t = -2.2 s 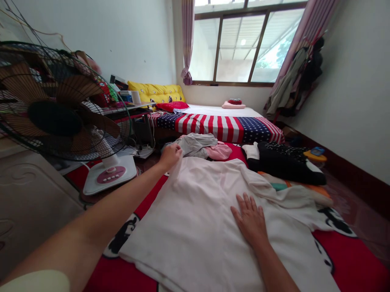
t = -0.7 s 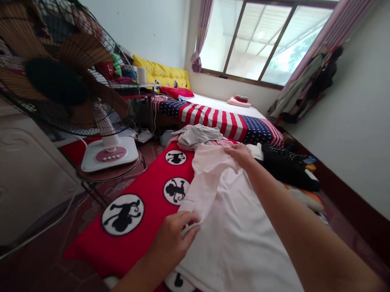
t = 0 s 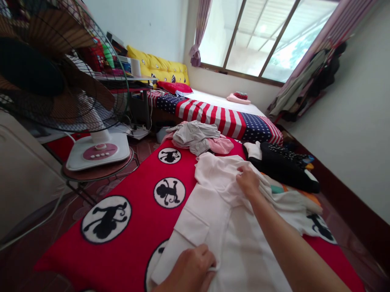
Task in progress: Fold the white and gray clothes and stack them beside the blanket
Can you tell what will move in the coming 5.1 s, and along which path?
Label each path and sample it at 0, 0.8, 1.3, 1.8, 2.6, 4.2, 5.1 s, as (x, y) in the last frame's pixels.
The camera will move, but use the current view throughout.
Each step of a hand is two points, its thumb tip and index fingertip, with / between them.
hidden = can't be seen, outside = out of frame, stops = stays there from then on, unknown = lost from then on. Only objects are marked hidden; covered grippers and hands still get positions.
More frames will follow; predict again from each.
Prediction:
white buttoned jacket: (230, 221) (222, 213) (220, 210) (221, 211) (231, 227) (232, 239) (229, 239)
right hand: (238, 175)/(236, 171) (213, 160)/(217, 157) (201, 160)/(198, 154) (198, 163)/(196, 155) (247, 195)/(243, 192) (265, 188)/(268, 181) outside

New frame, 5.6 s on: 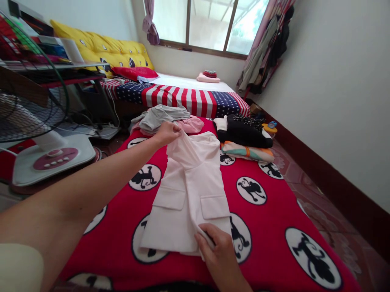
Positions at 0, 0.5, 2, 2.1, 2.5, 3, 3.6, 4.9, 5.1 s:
white buttoned jacket: (192, 193) (190, 190) (198, 176) (198, 174) (199, 176) (192, 175) (188, 178) stops
left hand: (180, 134)/(183, 133) (178, 137)/(181, 135) (193, 173)/(198, 172) (193, 173)/(198, 171) (193, 174)/(198, 171) (182, 165)/(187, 158) (179, 144)/(178, 145) (189, 157)/(187, 149) (187, 160)/(189, 160)
right hand: (199, 234)/(195, 234) (186, 245)/(183, 233) (207, 149)/(209, 144) unknown

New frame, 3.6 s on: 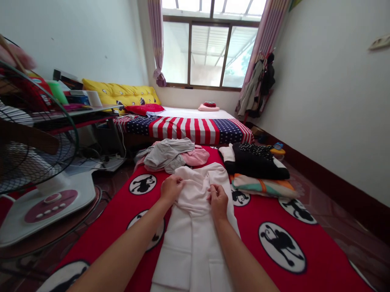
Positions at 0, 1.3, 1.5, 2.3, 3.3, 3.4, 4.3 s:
white buttoned jacket: (196, 227) (197, 231) (199, 232) (206, 221) (205, 208) stops
left hand: (185, 182)/(183, 183) (196, 198)/(194, 187) (195, 203)/(197, 203) (207, 231)/(203, 207) stops
right hand: (212, 186)/(211, 188) (217, 188)/(222, 183) (218, 193)/(224, 183) (218, 194)/(218, 193) (205, 166)/(201, 166) (201, 167)/(197, 166) (201, 168)/(201, 163)

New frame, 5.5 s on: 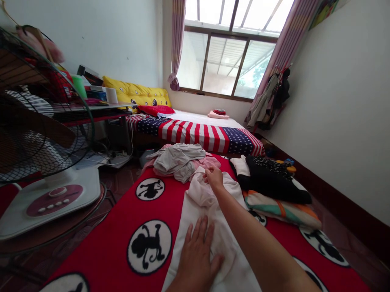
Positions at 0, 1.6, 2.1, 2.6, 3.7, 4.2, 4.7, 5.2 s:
white buttoned jacket: (216, 225) (216, 273) (218, 263) (219, 253) (212, 253) (212, 250) (214, 246) (274, 281)
left hand: (221, 257)/(215, 224) outside/(223, 279) unknown
right hand: (208, 170)/(205, 170) outside/(218, 275) unknown

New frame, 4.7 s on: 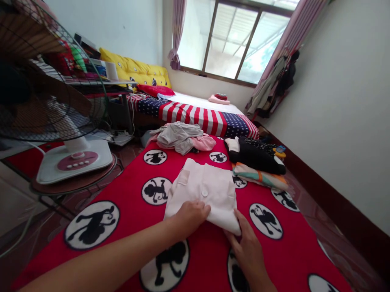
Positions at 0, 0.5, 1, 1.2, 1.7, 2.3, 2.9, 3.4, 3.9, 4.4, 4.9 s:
white buttoned jacket: (204, 193) (239, 200) (214, 194) (202, 203) (201, 205) (195, 204) (205, 213) (207, 202) (205, 207) (233, 147) (214, 188)
left hand: (202, 213)/(207, 211) (245, 176)/(246, 177) (192, 178)/(193, 177) (178, 190)/(178, 189) (169, 178)/(164, 171) (183, 174)/(180, 170) (180, 203)/(179, 202) (197, 167)/(195, 168) (207, 174)/(204, 172) (215, 143)/(215, 138) (186, 199)/(197, 200)
right hand: (228, 226)/(235, 208) (252, 234)/(219, 230) (260, 223)/(245, 213) (252, 242)/(235, 233) (236, 238)/(240, 227) (223, 195)/(227, 187) (226, 181)/(230, 176) (232, 176)/(233, 178) unknown

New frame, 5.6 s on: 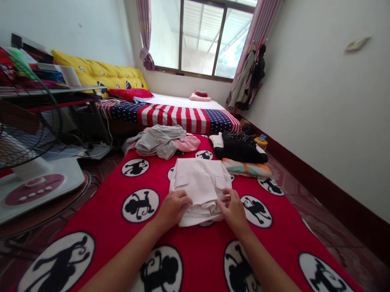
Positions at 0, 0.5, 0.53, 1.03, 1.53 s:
left hand: (187, 203)/(192, 205) (182, 216)/(185, 222) (182, 217)/(185, 223) (184, 216)/(189, 218) (163, 200)/(165, 192)
right hand: (219, 200)/(221, 191) (199, 219)/(201, 216) (197, 220)/(199, 213) (194, 208)/(185, 198) (206, 164)/(205, 163)

